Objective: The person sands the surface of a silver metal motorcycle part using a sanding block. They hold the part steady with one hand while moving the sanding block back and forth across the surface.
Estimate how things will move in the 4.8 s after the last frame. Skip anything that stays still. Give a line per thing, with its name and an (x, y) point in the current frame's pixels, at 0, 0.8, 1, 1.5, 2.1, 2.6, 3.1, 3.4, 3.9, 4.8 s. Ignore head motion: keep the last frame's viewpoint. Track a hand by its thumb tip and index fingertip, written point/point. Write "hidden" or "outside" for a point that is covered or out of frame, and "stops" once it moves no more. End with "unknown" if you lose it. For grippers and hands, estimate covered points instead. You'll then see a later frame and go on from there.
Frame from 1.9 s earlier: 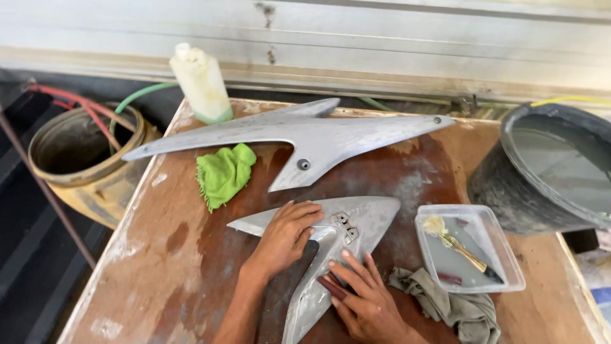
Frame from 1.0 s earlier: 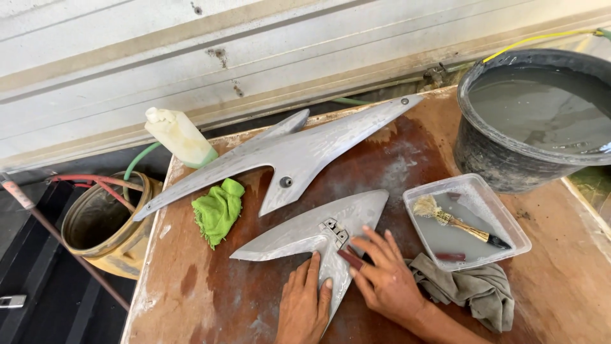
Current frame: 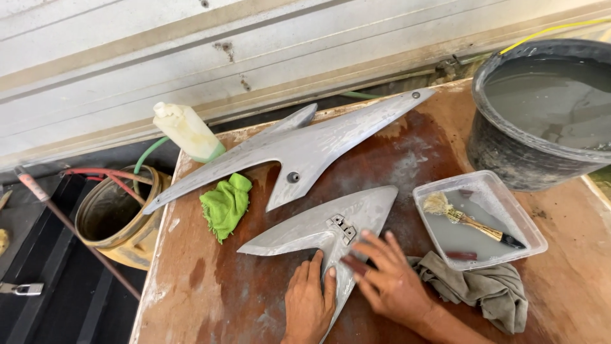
dark red sanding block: (355, 264) (369, 241) (363, 241) (362, 237) (349, 244) (347, 242) (348, 243) (362, 227) (353, 240) (355, 233)
left hand: (332, 271)/(318, 255) (328, 273)/(315, 257) (329, 274)/(316, 257) (337, 266)/(328, 238) (336, 251)/(328, 228) (337, 253)/(329, 229) (337, 252)/(329, 228) (336, 251)/(328, 226) stops
right hand: (358, 275)/(354, 274) (372, 252)/(366, 242) (368, 254)/(360, 242) (359, 246)/(356, 236) (352, 258)/(345, 246) (348, 254)/(344, 243) (347, 255)/(346, 247) (360, 239)/(363, 245) (353, 251)/(357, 251) (356, 245)/(353, 234)

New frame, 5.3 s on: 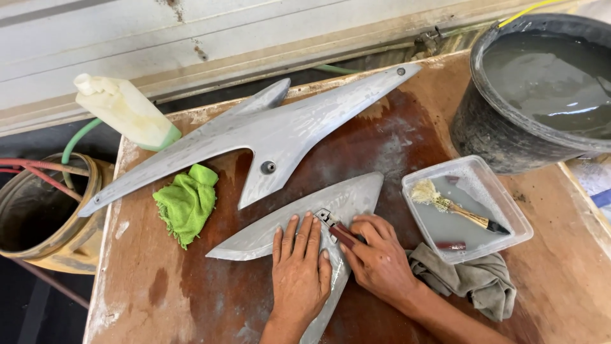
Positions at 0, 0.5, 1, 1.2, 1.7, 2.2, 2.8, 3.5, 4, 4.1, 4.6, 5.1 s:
V-shaped silver motorcycle panel with bracket: (316, 231) (317, 233) (316, 232) (317, 233) (317, 234) (318, 235) (320, 235) (319, 238) (318, 247) (319, 253) (313, 275) (309, 276)
dark red sanding block: (344, 235) (345, 231) (347, 235) (347, 241) (354, 228) (355, 240) (359, 248) (359, 262) (363, 229) (360, 230) (340, 255) (337, 260)
left hand: (325, 255)/(317, 223) (326, 256)/(318, 223) (326, 257)/(319, 223) (326, 256)/(318, 223) (327, 257)/(319, 224) (327, 257)/(319, 224) (325, 255)/(320, 224) (327, 257)/(318, 226) (350, 294)/(320, 238) (346, 304)/(322, 243) (333, 333)/(317, 257) (330, 331)/(317, 260)
right hand: (344, 247)/(343, 240) (346, 242)/(345, 232) (348, 246)/(346, 236) (347, 252)/(348, 248) (353, 240)/(351, 230) (355, 253)/(354, 245) (358, 258)/(358, 246) (360, 271)/(349, 252) (361, 240)/(358, 235) (358, 243)/(355, 238) (345, 271)/(337, 261) (344, 275)/(334, 266)

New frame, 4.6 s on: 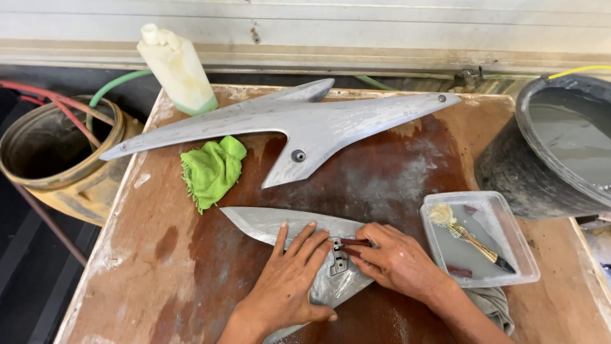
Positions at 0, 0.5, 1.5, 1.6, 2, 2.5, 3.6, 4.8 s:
V-shaped silver motorcycle panel with bracket: (323, 261) (319, 261) (321, 261) (321, 261) (321, 261) (321, 260) (319, 258) (326, 238)
dark red sanding block: (355, 246) (350, 250) (358, 250) (355, 250) (358, 248) (363, 262) (362, 230) (382, 234)
left hand: (332, 320)/(330, 244) (330, 317)/(331, 246) (329, 316)/(332, 247) (328, 315)/(333, 248) (330, 316)/(333, 248) (330, 315)/(333, 247) (336, 302)/(323, 249) (275, 285)/(281, 238)
right hand: (357, 262)/(351, 250) (355, 266)/(346, 256) (361, 262)/(352, 259) (359, 262)/(347, 258) (360, 263)/(354, 256) (361, 275)/(357, 259) (364, 245)/(355, 225) (375, 246)/(364, 231)

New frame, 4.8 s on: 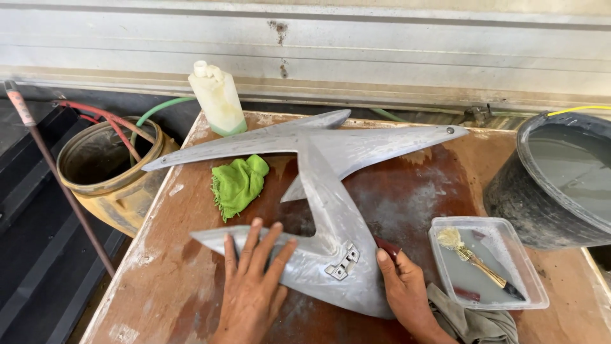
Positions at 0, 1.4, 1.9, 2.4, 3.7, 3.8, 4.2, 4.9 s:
V-shaped silver motorcycle panel with bracket: (334, 247) (322, 244) (320, 237) (322, 232) (312, 231) stops
dark red sanding block: (387, 247) (364, 242) (356, 250) (347, 246) (351, 241) (347, 241) (342, 240) (332, 240)
left hand: (285, 288)/(294, 240) (301, 228)/(308, 214) (326, 247)/(317, 205) (330, 227)/(320, 198) (328, 224)/(318, 203) (328, 224)/(317, 204) (327, 226)/(317, 205) (324, 228)/(312, 203)
right hand: (379, 258)/(370, 245) (360, 257)/(358, 237) (349, 268)/(349, 243) (338, 261)/(340, 241) (337, 255)/(345, 247) (335, 252)/(342, 249) (333, 254)/(339, 240) (326, 255)/(330, 239)

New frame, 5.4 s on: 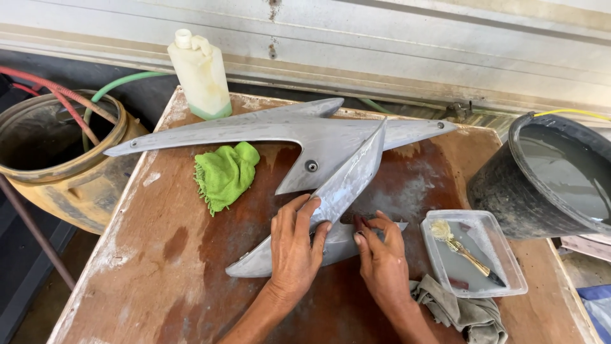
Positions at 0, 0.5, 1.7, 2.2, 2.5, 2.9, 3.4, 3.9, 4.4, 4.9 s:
dark red sanding block: (360, 224) (349, 234) (372, 230) (387, 228) (354, 239) (346, 240) (357, 237) (384, 229) (397, 223) (402, 227)
left hand: (328, 227)/(317, 201) (328, 224)/(318, 199) (327, 224)/(318, 200) (327, 222)/(317, 198) (327, 221)/(318, 198) (327, 220)/(316, 197) (326, 219)/(316, 195) (324, 215)/(314, 193) stops
right hand: (357, 239)/(356, 226) (345, 245)/(345, 239) (368, 246)/(367, 228) (380, 240)/(381, 224) (353, 251)/(352, 236) (343, 254)/(340, 240) (351, 252)/(354, 233) (376, 244)/(378, 236) (390, 235)/(393, 228) (393, 238)/(400, 231)

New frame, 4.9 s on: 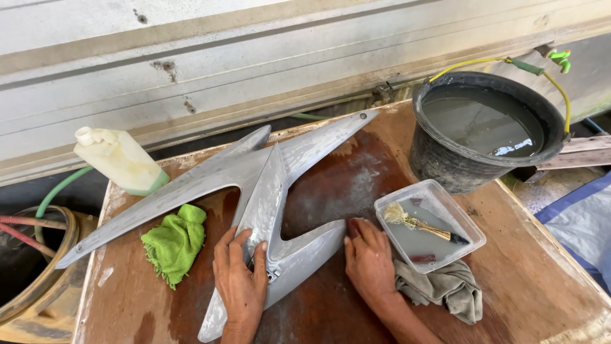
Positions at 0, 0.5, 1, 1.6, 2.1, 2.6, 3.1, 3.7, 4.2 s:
dark red sanding block: (352, 227) (355, 227) (311, 256) (316, 252) (296, 270) (293, 273) (305, 256) (294, 267) (295, 260)
right hand: (347, 241)/(353, 232) (349, 240)/(354, 228) (311, 273)/(311, 273) (316, 268)/(314, 264) (299, 282)/(292, 267) (295, 286)/(286, 270) (304, 268)/(299, 255) (296, 278)/(286, 270) (297, 272)/(286, 261)

